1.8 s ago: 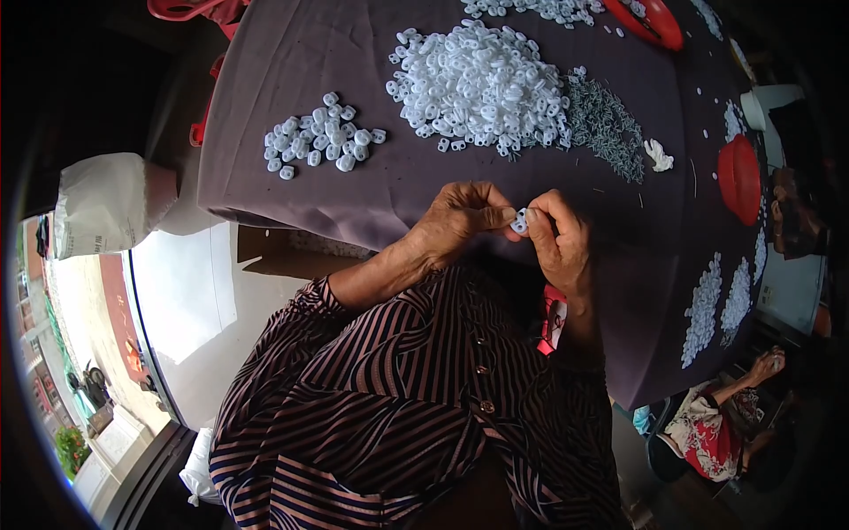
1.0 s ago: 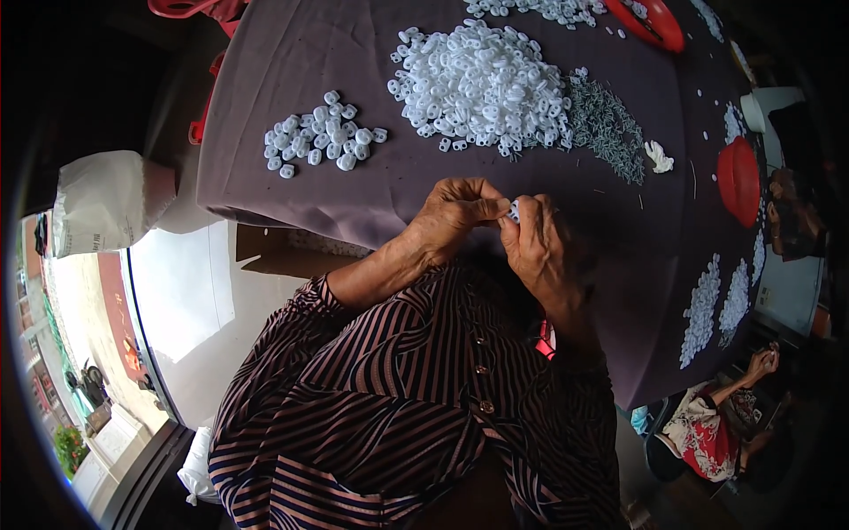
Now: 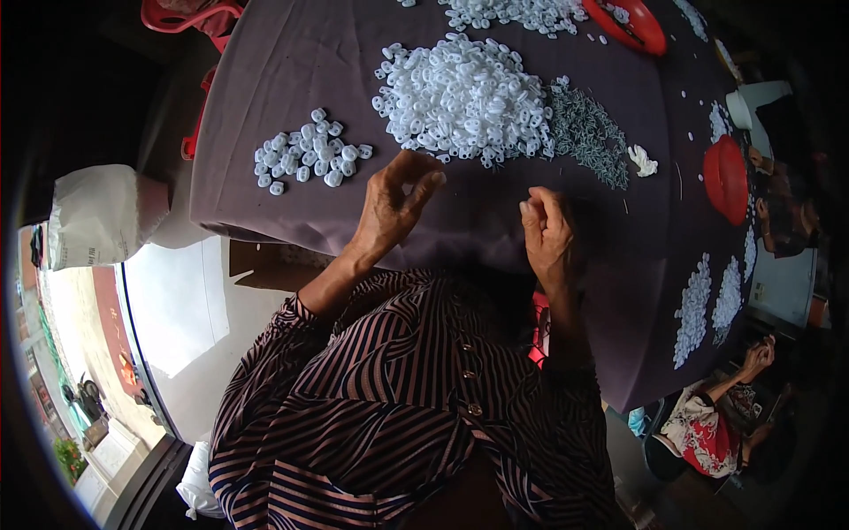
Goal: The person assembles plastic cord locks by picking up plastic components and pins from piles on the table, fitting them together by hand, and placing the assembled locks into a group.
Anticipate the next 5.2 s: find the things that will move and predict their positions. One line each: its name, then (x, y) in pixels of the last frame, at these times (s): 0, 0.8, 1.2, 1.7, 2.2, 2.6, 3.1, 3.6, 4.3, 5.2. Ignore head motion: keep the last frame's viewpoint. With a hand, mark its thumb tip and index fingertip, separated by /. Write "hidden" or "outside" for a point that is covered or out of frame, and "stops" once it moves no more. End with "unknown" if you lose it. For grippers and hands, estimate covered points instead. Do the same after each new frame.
small white plastic insert: hidden hidden hidden hidden hidden (338, 226) (367, 356) (404, 388) (411, 383) (417, 363)
small metal spring pin: hidden hidden hidden hidden hidden (478, 234) (374, 357) (412, 386) hidden hidden
left hand: (450, 188)/(445, 182) (345, 191)/(340, 166) (441, 166)/(440, 150) (481, 155)/(492, 139) (457, 137)/(463, 126) (342, 234)/(349, 235) (376, 372)/(379, 369) (410, 404)/(415, 400) (421, 402)/(423, 396) (424, 380)/(426, 376)
right hand: (534, 219)/(541, 205) (559, 190)/(562, 188) (612, 188)/(612, 177) (649, 168)/(647, 172) (621, 142)/(618, 143) (496, 248)/(497, 246) (401, 378)/(401, 373) (437, 406)/(436, 400) (437, 402)/(442, 400) (446, 381)/(448, 377)

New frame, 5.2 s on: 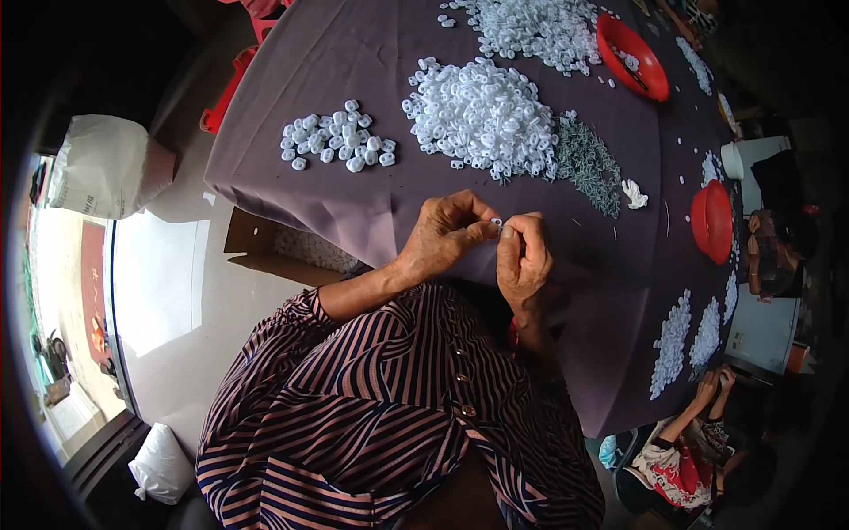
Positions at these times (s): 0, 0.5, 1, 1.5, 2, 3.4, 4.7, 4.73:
small white plastic insert: (496, 224) (442, 187) (368, 149) (399, 127) (455, 136) (508, 169) (653, 210) (652, 211)
small metal spring pin: hidden (450, 190) (376, 146) (408, 126) (462, 138) (513, 166) hidden hidden
left hand: (499, 240)/(501, 238) (449, 204)/(451, 202) (374, 158)/(376, 159) (407, 139)/(408, 142) (463, 151)/(463, 150) (513, 188)/(512, 186) (676, 149)/(672, 151) (676, 151)/(675, 154)
right hand: (519, 240)/(518, 240) (483, 200)/(486, 208) (419, 140)/(420, 135) (447, 143)/(451, 135) (484, 157)/(485, 154) (541, 196)/(542, 187) (660, 226)/(660, 219) (659, 227)/(659, 221)

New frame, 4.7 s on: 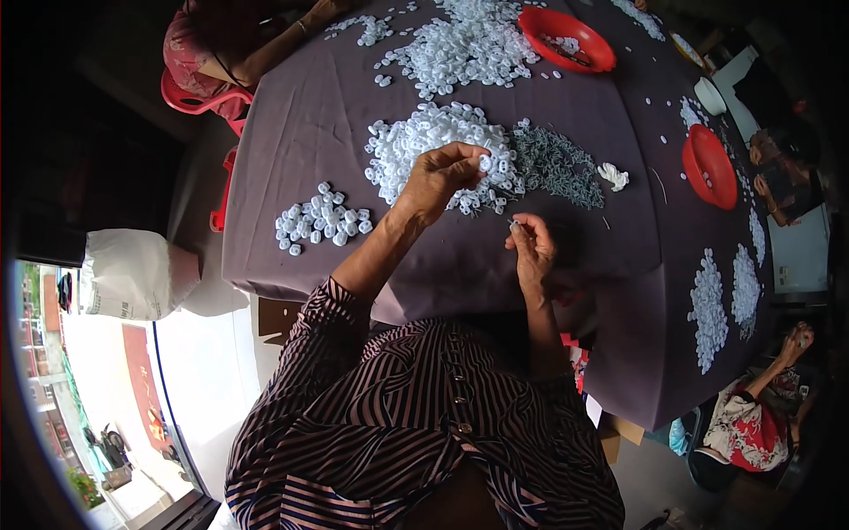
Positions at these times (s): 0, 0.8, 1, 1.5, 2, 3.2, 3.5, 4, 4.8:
small white plastic insert: (513, 227) (488, 241) (490, 234) (494, 254) (452, 272) (386, 268) (377, 269) hidden hidden
white plastic cord lock shell: hidden hidden hidden (457, 232) (437, 270) (382, 272) (373, 274) (368, 269) (372, 263)
left hand: (488, 166)/(495, 167) (430, 196)/(428, 191) (424, 180)/(424, 173) (458, 239)/(465, 237) (437, 282)/(444, 280) (381, 277)/(385, 278) (369, 271)/(375, 280) (365, 271)/(364, 280) (371, 264)/(370, 272)
right hand: (526, 239)/(527, 232) (500, 253)/(501, 248) (503, 247)/(504, 244) (508, 270)/(509, 265) (465, 288)/(464, 275) (401, 281)/(397, 274) (393, 282)/(387, 273) (368, 285)/(380, 265) (376, 274)/(381, 260)

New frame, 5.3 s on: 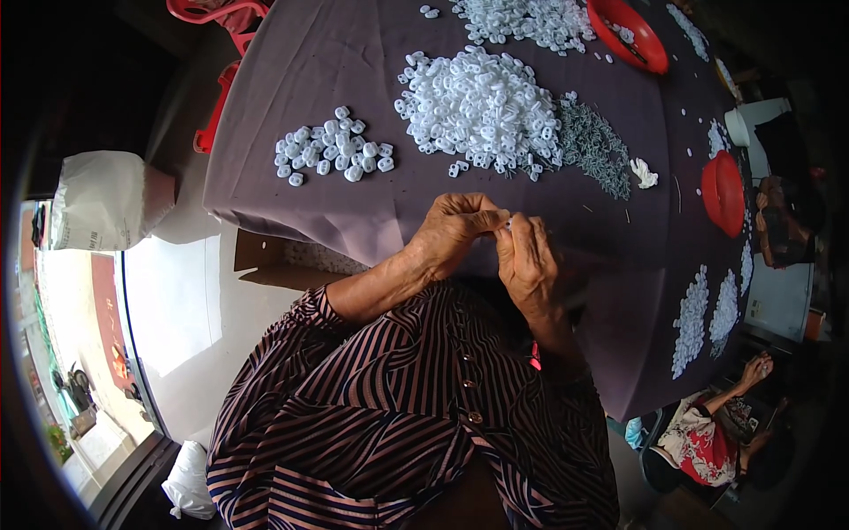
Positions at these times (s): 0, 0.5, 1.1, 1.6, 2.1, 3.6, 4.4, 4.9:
small white plastic insert: hidden hidden hidden hidden hidden (481, 233) (516, 225) (512, 241)
left hand: (514, 227)/(509, 238) (438, 168)/(436, 155) (388, 177)/(393, 160) (485, 210)/(496, 194) (510, 204)/(513, 195) (488, 247)/(486, 247) (525, 237)/(522, 240) (513, 255)/(513, 248)
right hand: (515, 241)/(525, 228) (598, 213)/(599, 206) (553, 200)/(560, 199) (566, 212)/(573, 212) (597, 209)/(598, 208) (509, 252)/(508, 249) (537, 251)/(536, 249) (529, 265)/(529, 265)

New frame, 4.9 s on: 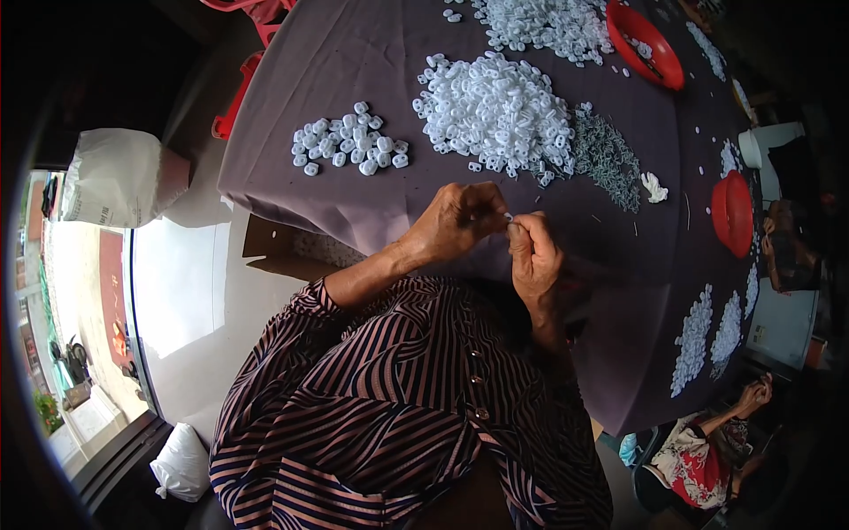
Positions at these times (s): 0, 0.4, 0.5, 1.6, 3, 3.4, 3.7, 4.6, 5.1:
small white plastic insert: (508, 217) (507, 221) (509, 219) (630, 209) (631, 213) (632, 206) (627, 203) (603, 228) (554, 226)
white plastic cord lock shell: hidden hidden hidden hidden hidden hidden hidden (571, 221) (536, 225)
left hand: (508, 231)/(509, 225) (507, 234)/(508, 228) (511, 229)/(509, 225) (603, 187)/(604, 177) (565, 211)/(570, 202) (553, 141)/(559, 129) (550, 135)/(552, 119) (574, 244)/(577, 233) (542, 250)/(545, 236)
right hand: (523, 241)/(523, 241) (524, 234)/(521, 231) (526, 233)/(524, 229) (638, 222)/(636, 221) (641, 229)/(639, 227) (641, 221)/(640, 220) (636, 220)/(635, 219) (621, 253)/(613, 252) (567, 248)/(568, 254)

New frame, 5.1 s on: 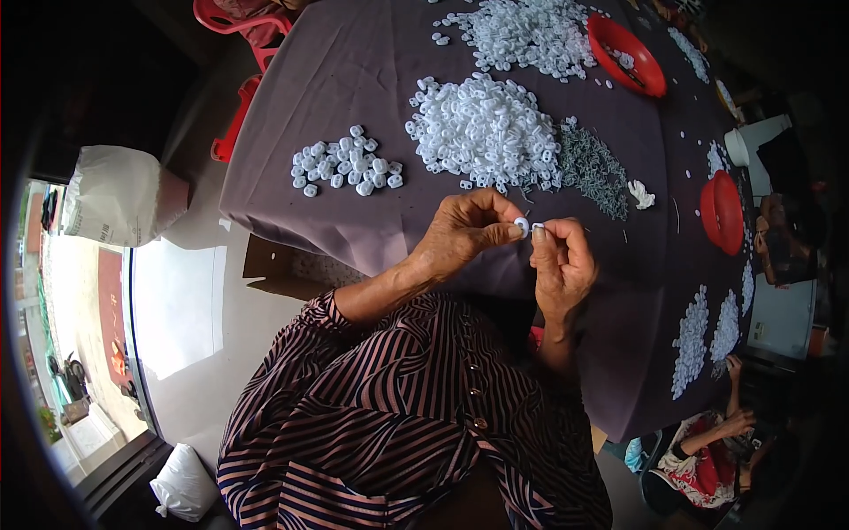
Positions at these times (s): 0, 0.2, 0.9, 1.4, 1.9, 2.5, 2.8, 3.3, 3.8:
small white plastic insert: (537, 227) (515, 221) (491, 227) (484, 224) hidden hidden hidden hidden hidden
white plastic cord lock shell: (521, 227) (506, 220) (483, 229) (479, 228) (466, 228) (446, 213) (437, 206) hidden hidden
left hand: (527, 247)/(529, 236) (512, 239)/(514, 231) (489, 241)/(488, 237) (477, 230)/(482, 236) (462, 234)/(465, 236) (453, 217)/(450, 224) (440, 210)/(440, 214) (417, 182)/(417, 179) (509, 206)/(515, 199)
right hand: (549, 245)/(551, 250) (533, 237)/(529, 237) (507, 237)/(509, 240) (499, 241)/(510, 231) (469, 243)/(480, 237) (456, 231)/(466, 225) (448, 239)/(458, 221) (534, 209)/(536, 203) (556, 222)/(559, 226)

